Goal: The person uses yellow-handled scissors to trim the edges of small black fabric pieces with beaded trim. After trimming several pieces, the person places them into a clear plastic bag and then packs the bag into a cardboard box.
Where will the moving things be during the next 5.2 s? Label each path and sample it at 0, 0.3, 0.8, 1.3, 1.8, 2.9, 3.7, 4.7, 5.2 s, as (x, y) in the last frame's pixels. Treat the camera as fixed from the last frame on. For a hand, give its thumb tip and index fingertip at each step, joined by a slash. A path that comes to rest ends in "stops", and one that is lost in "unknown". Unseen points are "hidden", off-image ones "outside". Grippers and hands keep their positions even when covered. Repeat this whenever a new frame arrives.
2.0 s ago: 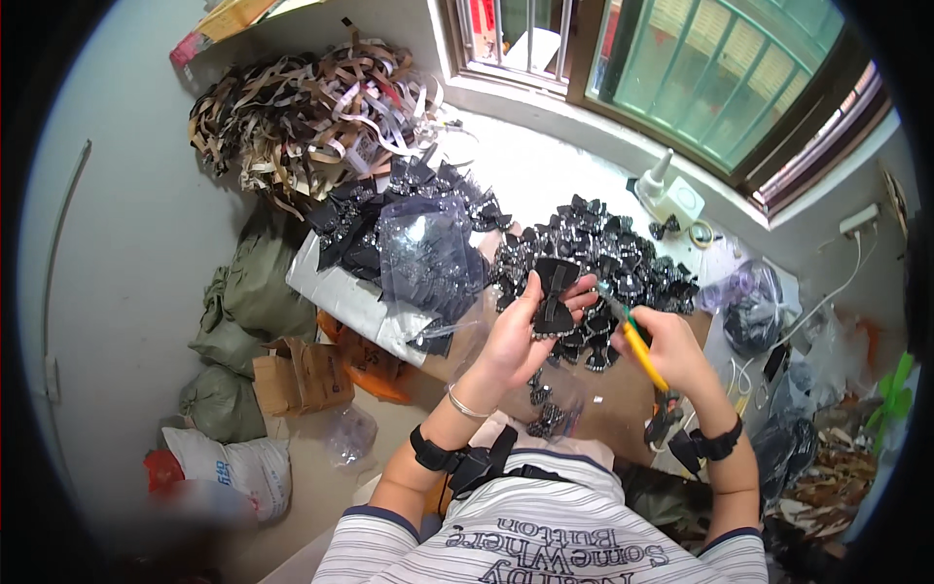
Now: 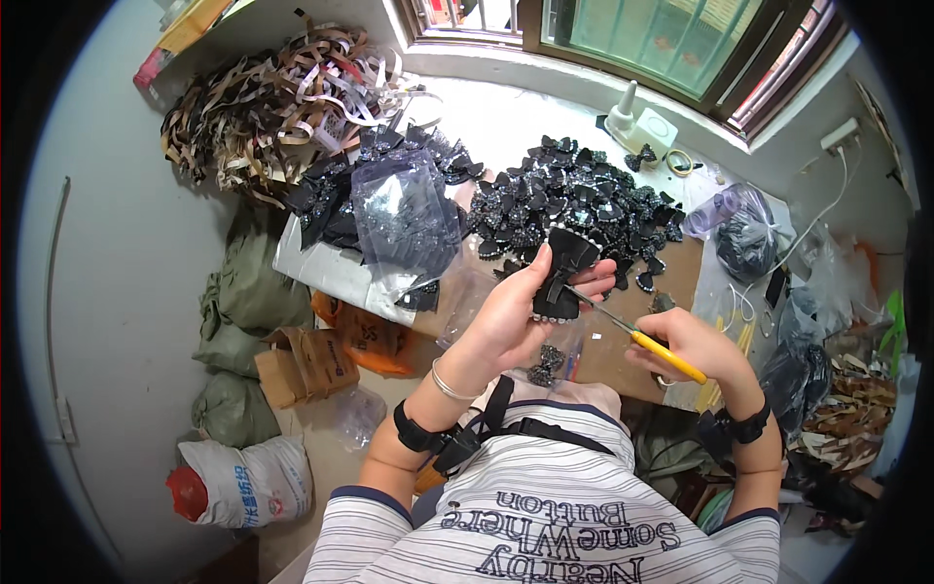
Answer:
yellow and green handled scissors: (639, 337) (632, 331) (644, 326) (674, 354) (618, 372) (589, 363) (569, 390) (630, 366) (642, 387)
black beaded bow: (563, 276) (564, 277) (552, 210) hidden hidden hidden hidden hidden hidden
black beaded bow: (529, 321) (529, 321) (529, 321) (541, 328) (535, 298) (525, 323) (480, 359) hidden hidden
left hand: (541, 242)/(594, 252) (542, 244)/(594, 254) (540, 188)/(560, 196) (536, 323)/(542, 314) (523, 300)/(539, 302) (501, 302)/(536, 322) (481, 338)/(521, 339) (540, 265)/(530, 241) (551, 369)/(542, 345)
right hand: (631, 360)/(644, 352) (621, 356)/(637, 353) (630, 347)/(648, 356) (657, 357)/(664, 372) (605, 372)/(620, 368) (591, 373)/(609, 367) (561, 416)/(580, 414) (618, 383)/(629, 390) (627, 395)/(632, 405)

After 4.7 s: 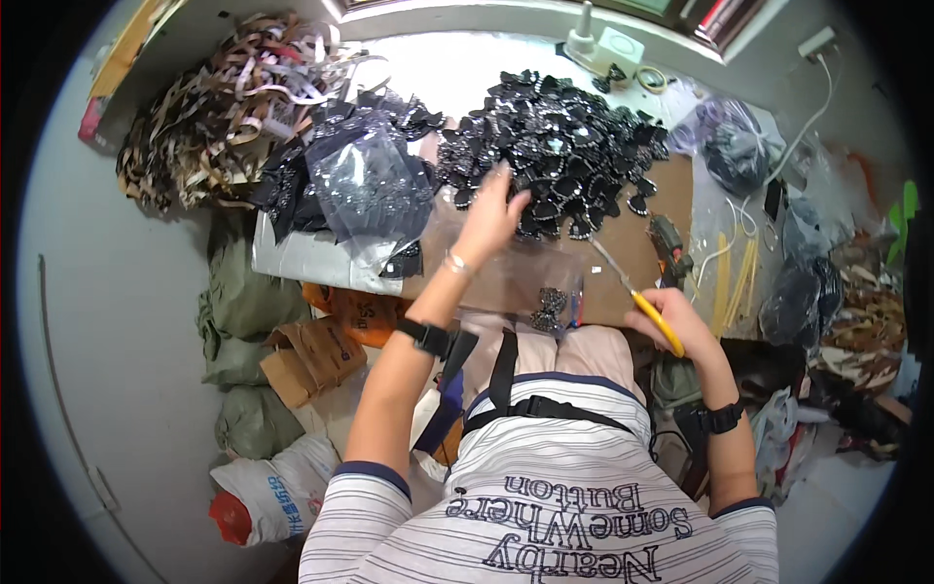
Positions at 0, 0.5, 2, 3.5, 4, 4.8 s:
yellow and green handled scissors: (639, 299) (656, 320) (612, 302) (607, 341) (619, 319) (643, 297)
black beaded bow: (549, 307) (558, 301) (525, 293) (522, 310) (527, 242) hidden
left hand: (523, 204)/(508, 180) (556, 313)/(542, 289) (498, 259)/(564, 264) (493, 274)/(551, 278) (526, 200)/(555, 214) (538, 112)/(520, 118)
right hand: (630, 320)/(643, 326) (641, 331)/(648, 341) (615, 318)/(626, 294) (603, 369)/(617, 367) (608, 346)/(630, 350) (625, 310)/(635, 326)

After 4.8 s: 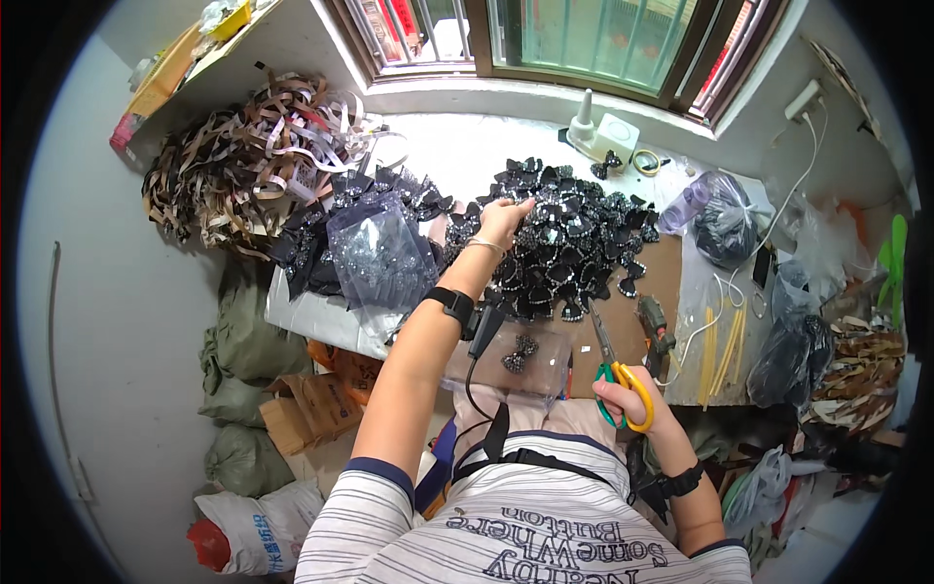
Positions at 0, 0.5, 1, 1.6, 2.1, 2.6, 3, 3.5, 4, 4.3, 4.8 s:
yellow and green handled scissors: (616, 374) (622, 367) (620, 347) (612, 343) (609, 359) (602, 384) (600, 385) (595, 383) (633, 390) (624, 410) (586, 392)
black beaded bow: hidden (523, 203) (550, 262) (533, 313) (537, 335) (529, 327) (525, 333) (529, 329) hidden hidden hidden
left hand: (534, 202)/(518, 206) (531, 204)/(510, 201) (533, 234)/(562, 260) (513, 285)/(550, 306) (523, 297)/(556, 331) (503, 295)/(542, 319) (499, 301)/(542, 324) (501, 294)/(542, 314) (537, 313)/(523, 314) (527, 355)/(517, 338) (502, 346)/(534, 343)
right hand: (599, 386)/(609, 400) (603, 380)/(609, 391) (606, 356)/(618, 349) (616, 355)/(627, 340) (611, 368)/(629, 357) (600, 402)/(620, 388) (593, 411)/(598, 401) (587, 408)/(595, 407) (615, 407)/(624, 414) (607, 422)/(618, 424) (588, 401)/(600, 388)

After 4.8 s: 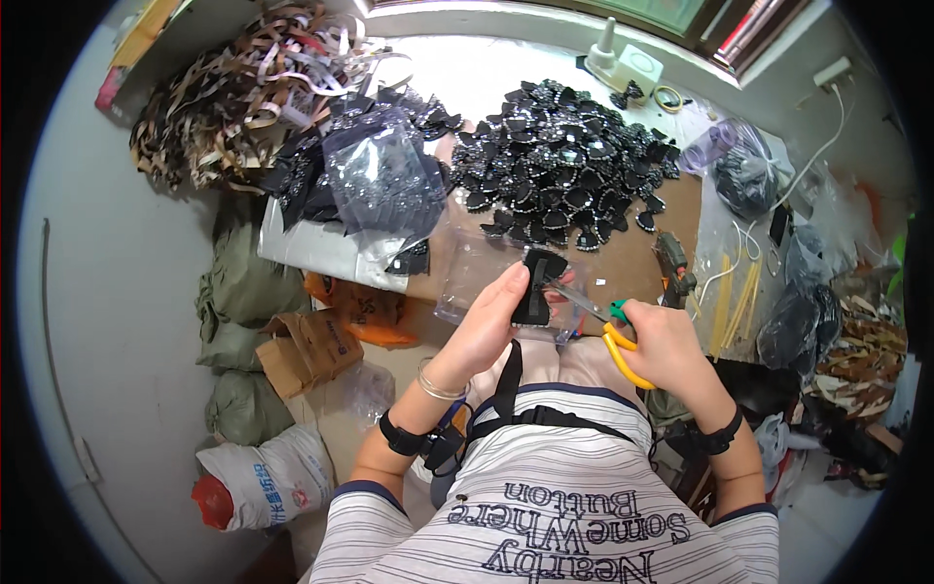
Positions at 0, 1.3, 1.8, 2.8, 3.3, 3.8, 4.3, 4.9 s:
yellow and green handled scissors: (611, 327) (642, 355) (642, 344) (614, 346) (703, 292) (697, 228) stops
black beaded bow: hidden hidden hidden (565, 251) (521, 263) (501, 235) hidden hidden
left hand: (524, 267)/(558, 266) (524, 260)/(564, 259) (533, 258)/(570, 251) (536, 276)/(548, 246) (509, 247)/(519, 264) (496, 227)/(503, 227) (394, 222)/(370, 220) (383, 272)/(387, 267)
right hand: (613, 337)/(627, 323) (629, 358)/(648, 346) (636, 366)/(652, 353) (617, 357)/(632, 352) (696, 294)/(706, 297) (718, 231)/(719, 229) (621, 306)/(621, 294) (593, 310)/(592, 284)

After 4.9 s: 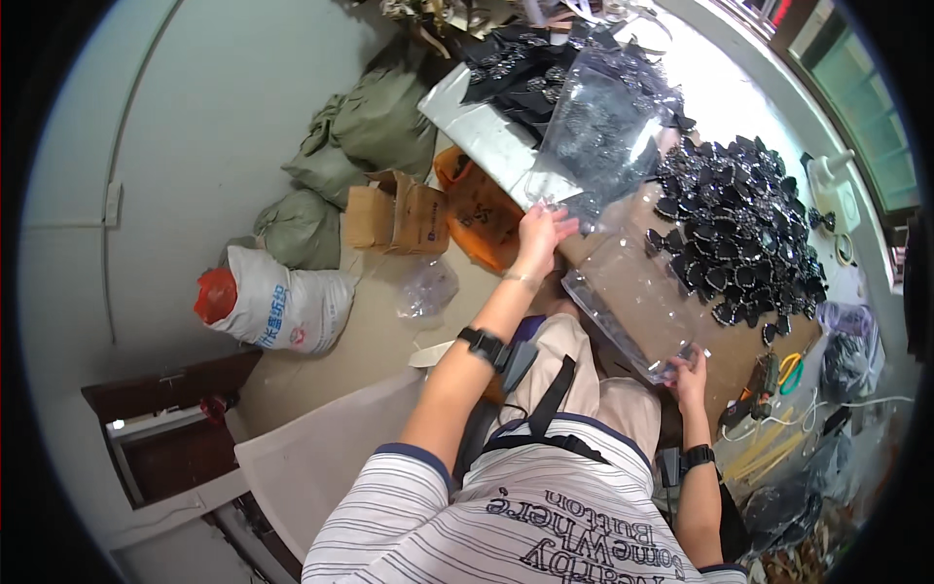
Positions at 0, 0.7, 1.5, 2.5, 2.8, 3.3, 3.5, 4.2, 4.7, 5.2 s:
clear plastic bag: (601, 134) (634, 265) hidden hidden hidden hidden hidden hidden hidden hidden
cardboard box: (397, 215) (397, 215) (397, 215) (406, 209) (392, 218) (408, 247) (410, 233) (406, 232) (398, 235) (379, 201)
left hand: (546, 207)/(548, 203) (571, 220)/(572, 220) (327, 298)/(335, 296) (380, 343)/(387, 338) (384, 327)/(391, 321) (370, 306)/(386, 306) (374, 279)/(389, 280) (398, 286)/(408, 281) (408, 256)/(415, 258) (363, 233)/(367, 242)
right hand: (679, 366)/(692, 343) (736, 326)/(730, 315) (434, 211)/(431, 210) (391, 252)/(398, 245) (380, 242)/(385, 234) (400, 207)/(403, 207) (414, 186)/(420, 185) (364, 263)/(362, 256) (359, 221)/(355, 216) (368, 157)/(365, 154)

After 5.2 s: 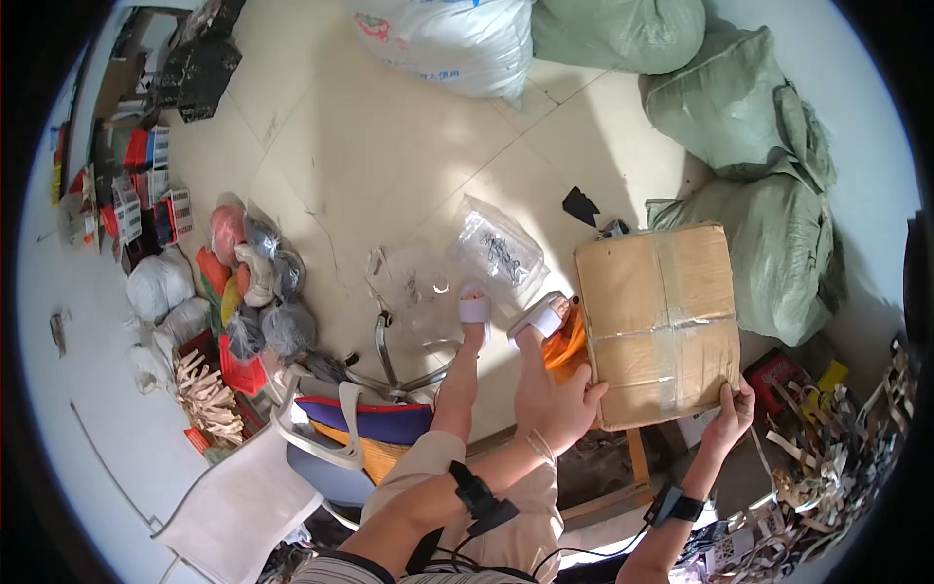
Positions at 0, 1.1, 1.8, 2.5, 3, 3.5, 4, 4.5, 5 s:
cardboard box: (660, 324) (648, 431) (319, 388) (297, 194) (358, 193) (356, 207) (383, 174) (462, 169) (462, 169)
left hand: (606, 388)/(588, 389) (422, 412)/(450, 410) (220, 262)/(214, 144) (212, 240)/(213, 220) (351, 293)/(346, 286) (340, 270)/(330, 274) (407, 223)/(413, 220) (398, 293)/(385, 281) (407, 313)/(396, 306)
right hand: (726, 388)/(735, 379) (542, 541)/(551, 530) (325, 552)/(324, 545) (418, 531)/(414, 520) (542, 398)/(542, 391) (543, 288)/(547, 279) (545, 292)/(549, 286) (543, 269)/(559, 246) (535, 250)/(535, 230)

